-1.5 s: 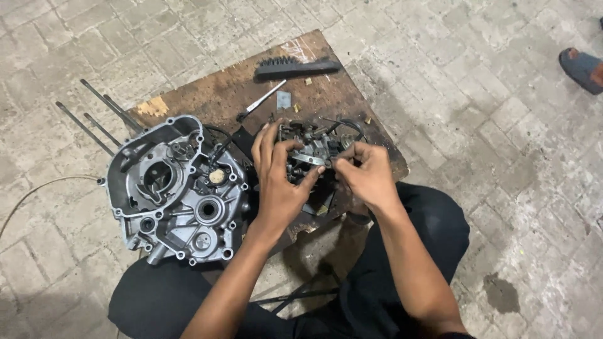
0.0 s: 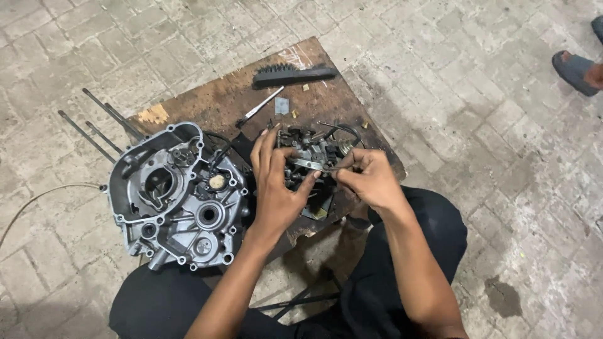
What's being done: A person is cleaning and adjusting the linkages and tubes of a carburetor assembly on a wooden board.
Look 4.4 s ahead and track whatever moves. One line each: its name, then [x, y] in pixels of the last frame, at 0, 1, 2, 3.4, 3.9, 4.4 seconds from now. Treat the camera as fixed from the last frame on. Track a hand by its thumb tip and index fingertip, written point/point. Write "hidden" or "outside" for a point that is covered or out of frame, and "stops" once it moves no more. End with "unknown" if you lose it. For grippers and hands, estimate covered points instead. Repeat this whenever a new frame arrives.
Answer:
small dark folded sandpaper strip: [337, 169] [344, 165] [353, 162] [339, 174] stops
left hand: [320, 171]/[299, 157] [318, 168]/[299, 153] [316, 167]/[291, 134] stops
right hand: [341, 176]/[337, 174] [345, 170]/[341, 167] [347, 166]/[344, 156] [336, 172]/[335, 175] stops

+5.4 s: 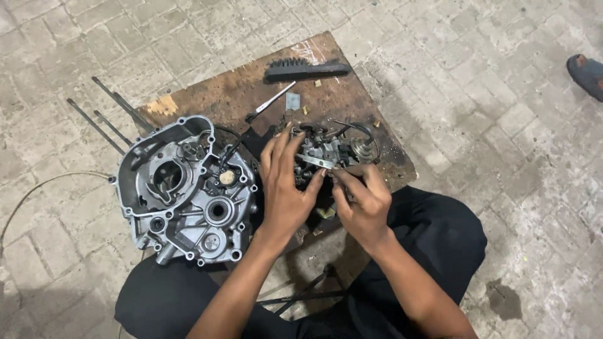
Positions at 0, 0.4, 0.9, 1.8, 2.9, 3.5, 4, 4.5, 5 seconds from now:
small dark folded sandpaper strip: [337, 176] [341, 169] [348, 169] [342, 166] [343, 167] [346, 166] [367, 168] [349, 162] [349, 160]
left hand: [327, 169]/[304, 134] [326, 169]/[304, 136] [325, 167]/[303, 136] [325, 169]/[304, 137] [323, 169]/[303, 140] [321, 169]/[302, 141] [322, 166]/[305, 148] stops
right hand: [340, 172]/[333, 168] [345, 164]/[337, 163] [343, 168]/[342, 166] [345, 164]/[341, 165] [345, 165]/[341, 166] [342, 165]/[340, 165] [360, 169]/[361, 171] [343, 162]/[345, 165] [347, 166]/[348, 170]

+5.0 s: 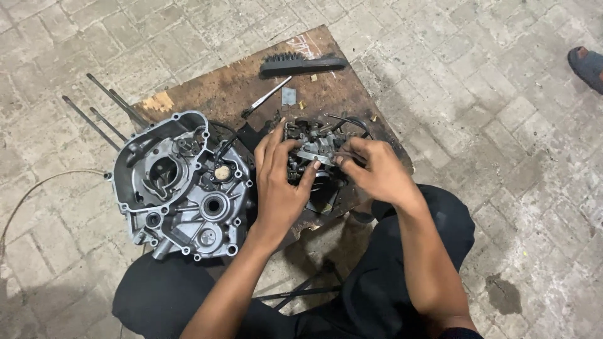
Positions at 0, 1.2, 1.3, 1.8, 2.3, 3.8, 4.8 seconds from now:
small dark folded sandpaper strip: [347, 156] [345, 159] [345, 156] [367, 157] [407, 144] [350, 160] [344, 159]
right hand: [344, 162]/[345, 166] [343, 160]/[343, 163] [344, 157]/[342, 157] [355, 161]/[352, 156] [397, 141]/[397, 138] [343, 165]/[346, 166] [343, 153]/[346, 161]

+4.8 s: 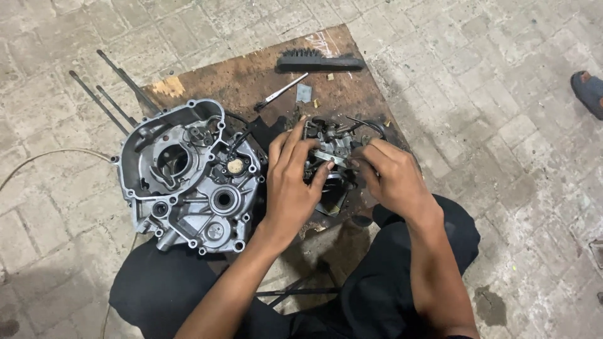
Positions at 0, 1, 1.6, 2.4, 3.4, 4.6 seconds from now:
small dark folded sandpaper strip: [360, 162] [373, 168] [358, 168] [352, 163] [339, 158] [348, 177]
right hand: [360, 156]/[362, 165] [365, 170]/[363, 170] [351, 160]/[353, 170] [342, 163]/[353, 168] [341, 169]/[335, 157] [352, 197]/[349, 184]

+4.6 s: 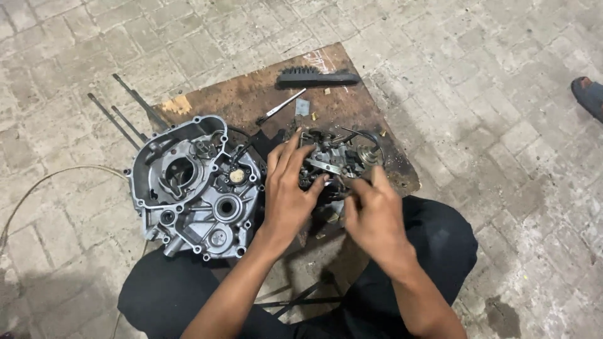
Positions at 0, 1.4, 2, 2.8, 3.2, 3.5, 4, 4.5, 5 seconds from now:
small dark folded sandpaper strip: [347, 182] [335, 160] [333, 169] [334, 173] [386, 151] [367, 157] [365, 160] [439, 155] [393, 176]
right hand: [351, 200]/[348, 188] [342, 194]/[332, 160] [344, 201]/[336, 171] [344, 192]/[330, 176] [385, 157]/[380, 148] [364, 157]/[365, 163] [364, 166]/[364, 168] [437, 162]/[438, 159] [389, 177]/[388, 177]

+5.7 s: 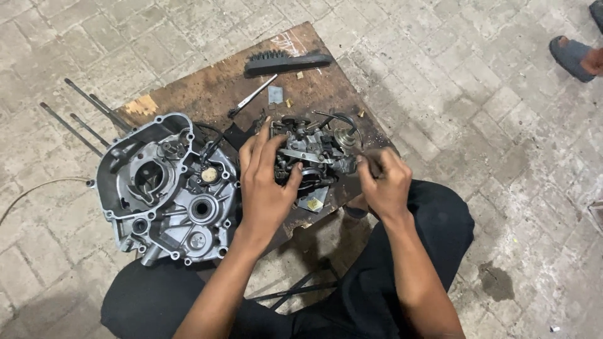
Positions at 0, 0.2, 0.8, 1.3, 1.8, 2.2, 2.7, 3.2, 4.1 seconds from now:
small dark folded sandpaper strip: [367, 158] [363, 160] [359, 175] [357, 179] [359, 178] [358, 174] [355, 175] [359, 169] [369, 156]
right hand: [361, 153]/[366, 162] [358, 155]/[364, 168] [356, 172]/[363, 185] [356, 172]/[350, 174] [361, 173]/[350, 173] [363, 169]/[357, 170] [355, 174]/[350, 175] [359, 164]/[357, 168] [362, 155]/[363, 153]

